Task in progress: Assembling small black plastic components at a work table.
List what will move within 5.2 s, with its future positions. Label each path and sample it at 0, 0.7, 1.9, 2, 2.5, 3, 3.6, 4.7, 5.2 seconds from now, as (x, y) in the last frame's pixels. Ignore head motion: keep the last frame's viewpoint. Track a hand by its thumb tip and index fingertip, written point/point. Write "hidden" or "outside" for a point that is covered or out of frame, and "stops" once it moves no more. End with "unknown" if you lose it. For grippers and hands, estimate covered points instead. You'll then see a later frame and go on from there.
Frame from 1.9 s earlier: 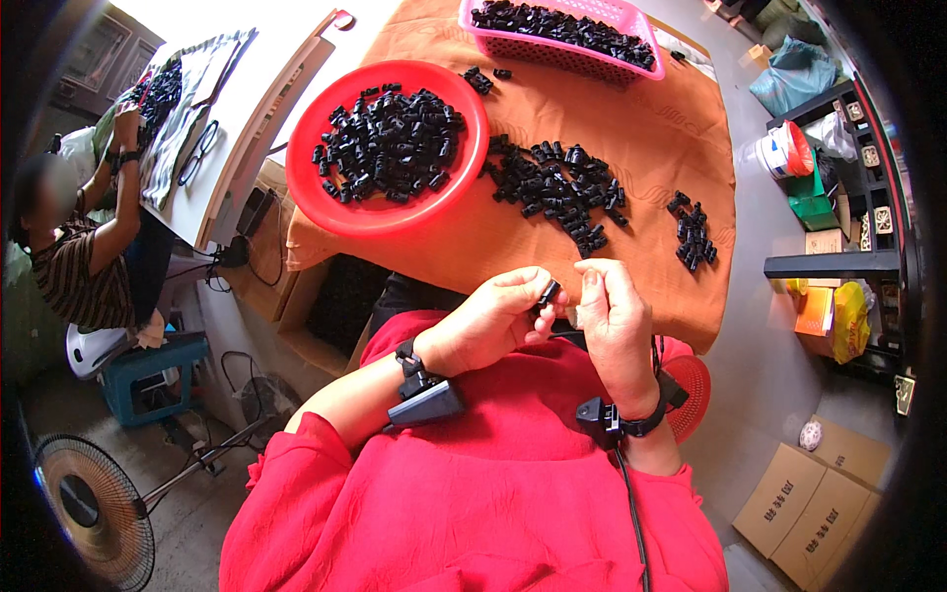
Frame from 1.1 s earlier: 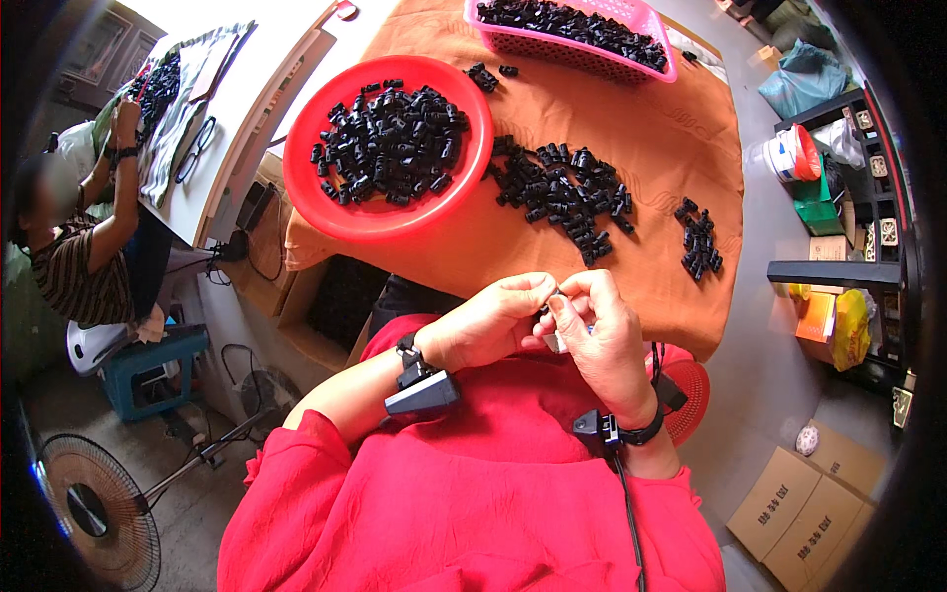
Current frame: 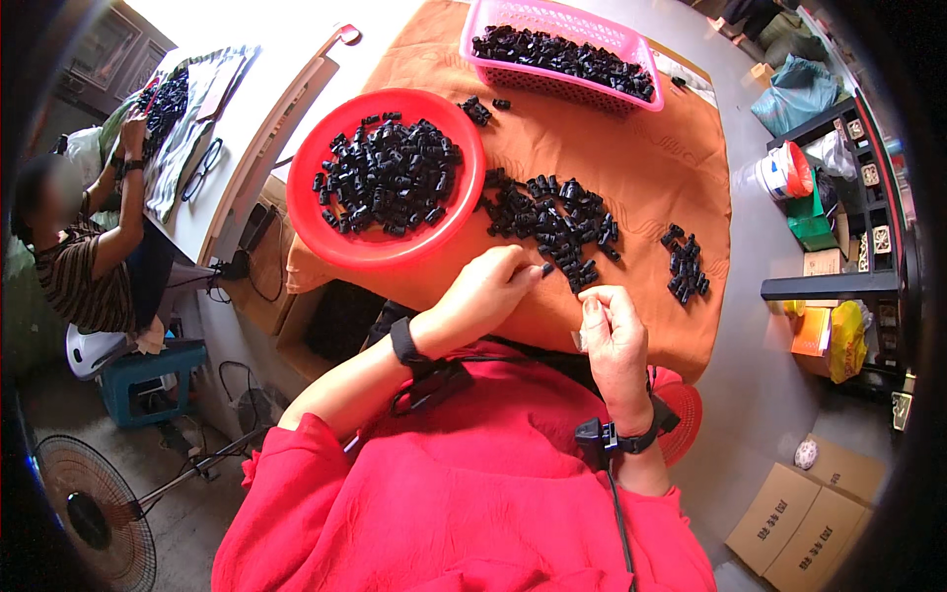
small metal blade: (579, 340) (554, 363) (555, 374) (553, 373) (551, 378) (550, 375) (554, 367) (553, 370) (549, 347)
small black plastic part: (546, 269) (559, 318) (554, 317) (554, 315) (549, 320) (549, 317) (546, 322) (541, 332) (543, 331)
left hand: (537, 269)/(524, 266) (548, 313)/(547, 331) (536, 311)/(541, 324) (536, 308)/(541, 320) (539, 311)/(538, 324) (531, 304)/(547, 315) (540, 312)/(547, 328) stops
right hand: (588, 301)/(582, 300) (556, 323)/(561, 313) (559, 330)/(563, 308) (557, 332)/(563, 309) (550, 338)/(560, 311) (553, 337)/(560, 316) (560, 328)/(558, 310) (558, 323)/(554, 323) (565, 312)/(566, 298)

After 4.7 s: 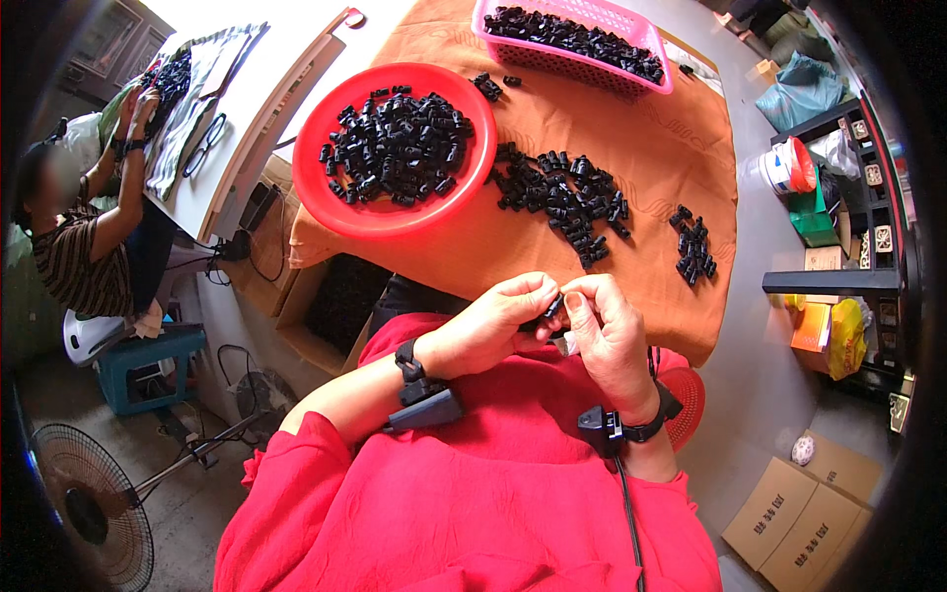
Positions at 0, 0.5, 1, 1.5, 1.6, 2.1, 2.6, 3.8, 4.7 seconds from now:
small metal blade: (565, 345) (561, 321) (555, 319) (553, 320) (552, 319) (551, 316) (551, 316) (551, 313) (565, 332)
right hand: (571, 297)/(567, 297) (577, 286)/(578, 273) (576, 285)/(579, 269) (573, 285)/(574, 272) (572, 285)/(573, 272) (572, 285)/(571, 268) (571, 285)/(571, 269) (573, 285)/(575, 268) (575, 292)/(571, 283)

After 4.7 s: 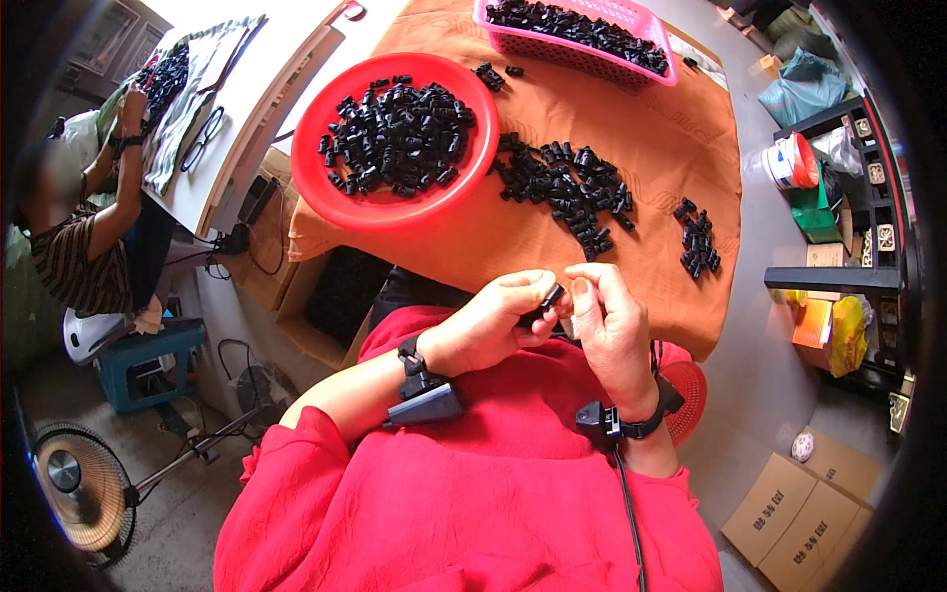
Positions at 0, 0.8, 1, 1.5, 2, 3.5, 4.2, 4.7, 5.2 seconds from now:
small metal blade: (568, 326) (558, 336) (558, 336) (605, 305) (607, 304) (582, 339) (570, 352) (570, 357) (569, 347)
small black plastic part: (550, 297) (546, 304) (547, 304) (512, 256) hidden hidden hidden hidden hidden
small black plastic part: hidden hidden hidden hidden hidden (567, 303) (568, 289) (564, 290) (572, 285)
left hand: (551, 280)/(558, 299) (552, 291)/(552, 307) (553, 288)/(554, 306) (515, 227)/(537, 244) (545, 191)/(532, 179) (560, 288)/(565, 305) (552, 277)/(555, 289) (555, 280)/(568, 296) (552, 265)/(562, 281)
right hand: (579, 285)/(575, 276) (562, 294)/(564, 294) (563, 292)/(565, 294) (614, 266)/(608, 272) (614, 265)/(608, 270) (578, 291)/(579, 289) (563, 310)/(575, 277) stops

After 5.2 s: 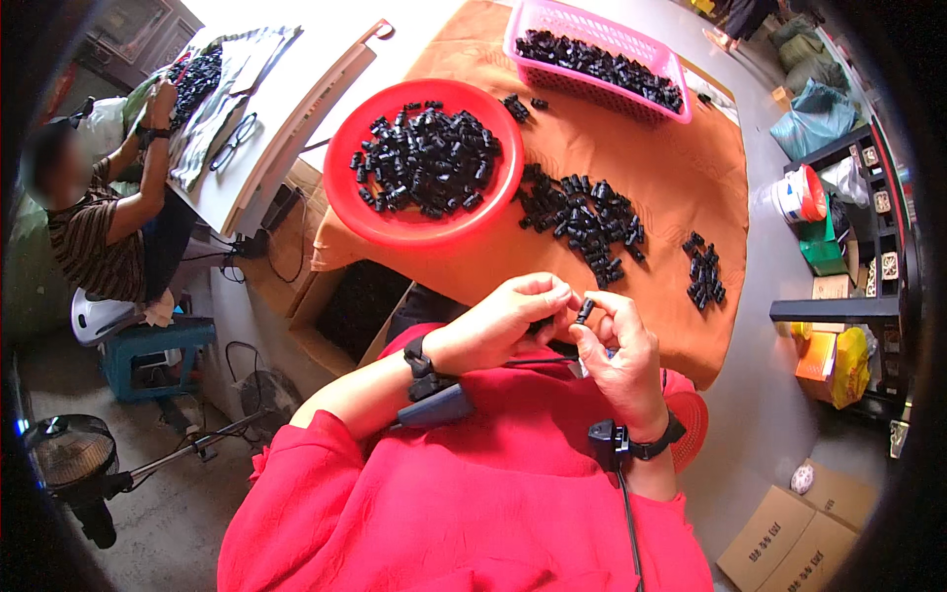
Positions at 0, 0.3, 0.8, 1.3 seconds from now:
left hand: (566, 290)/(575, 306) (475, 155)/(472, 148) (573, 290)/(576, 303) (565, 303)/(576, 318)

